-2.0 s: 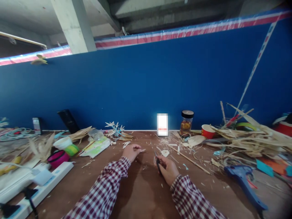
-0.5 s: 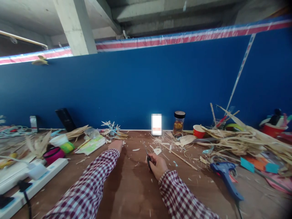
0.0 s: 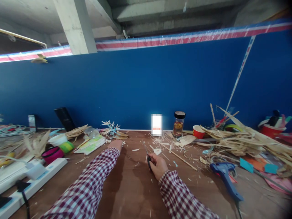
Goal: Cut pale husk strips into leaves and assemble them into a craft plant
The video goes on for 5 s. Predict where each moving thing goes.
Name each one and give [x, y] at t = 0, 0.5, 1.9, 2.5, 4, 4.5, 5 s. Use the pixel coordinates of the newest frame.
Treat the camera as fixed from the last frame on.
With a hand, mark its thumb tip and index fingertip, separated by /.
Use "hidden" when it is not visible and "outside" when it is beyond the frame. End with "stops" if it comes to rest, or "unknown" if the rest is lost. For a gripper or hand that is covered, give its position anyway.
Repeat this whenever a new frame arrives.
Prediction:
small pale husk leaf piece: hidden hidden [127, 145] [141, 144] stops

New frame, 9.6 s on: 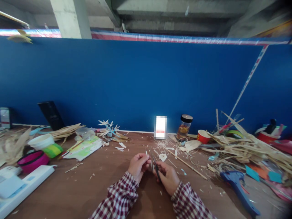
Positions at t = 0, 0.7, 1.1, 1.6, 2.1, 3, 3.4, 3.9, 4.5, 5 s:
small black-handled scissors: [157, 169] [165, 160] [163, 161] [163, 162] [167, 161] [156, 170] [156, 170] [156, 171] [158, 169] [159, 169]
left hand: [149, 155]/[146, 156] [155, 164]/[159, 155] [153, 162]/[159, 156] [156, 165]/[159, 165] [156, 165]/[158, 166] [148, 152]/[148, 153] [148, 153]/[148, 154] [148, 153]/[148, 155] [148, 152]/[146, 151] [150, 154]/[149, 153]
right hand: [153, 170]/[152, 164] [160, 161]/[161, 155] [160, 164]/[161, 156] [160, 164]/[161, 155] [163, 161]/[165, 153] [153, 174]/[151, 166] [152, 174]/[150, 166] [152, 174]/[150, 167] [154, 170]/[153, 163] [153, 170]/[152, 164]

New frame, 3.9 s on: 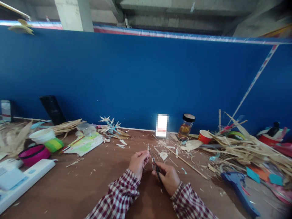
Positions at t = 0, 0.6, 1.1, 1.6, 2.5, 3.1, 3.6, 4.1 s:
small pale husk leaf piece: [148, 148] [148, 151] [148, 153] [154, 156] [151, 151] [148, 149] stops
left hand: [150, 151]/[149, 153] [149, 150]/[148, 149] [152, 152]/[150, 151] [155, 156]/[151, 154] [152, 153]/[150, 151] [150, 151]/[149, 152] stops

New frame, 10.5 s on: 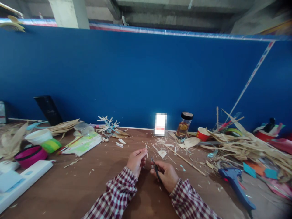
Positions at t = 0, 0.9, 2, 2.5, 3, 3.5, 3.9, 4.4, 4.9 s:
small pale husk leaf piece: [146, 149] [143, 149] [138, 152] stops
short pale husk strip: hidden [120, 145] [120, 145] [124, 146] [123, 149] [124, 155] [123, 156] [123, 157] [133, 154]
left hand: [148, 150]/[147, 151] [144, 149]/[143, 149] [117, 142]/[120, 140] [122, 146]/[124, 145] [120, 151]/[124, 148] [120, 157]/[123, 154] [120, 161]/[121, 160] [121, 156]/[120, 155] unknown

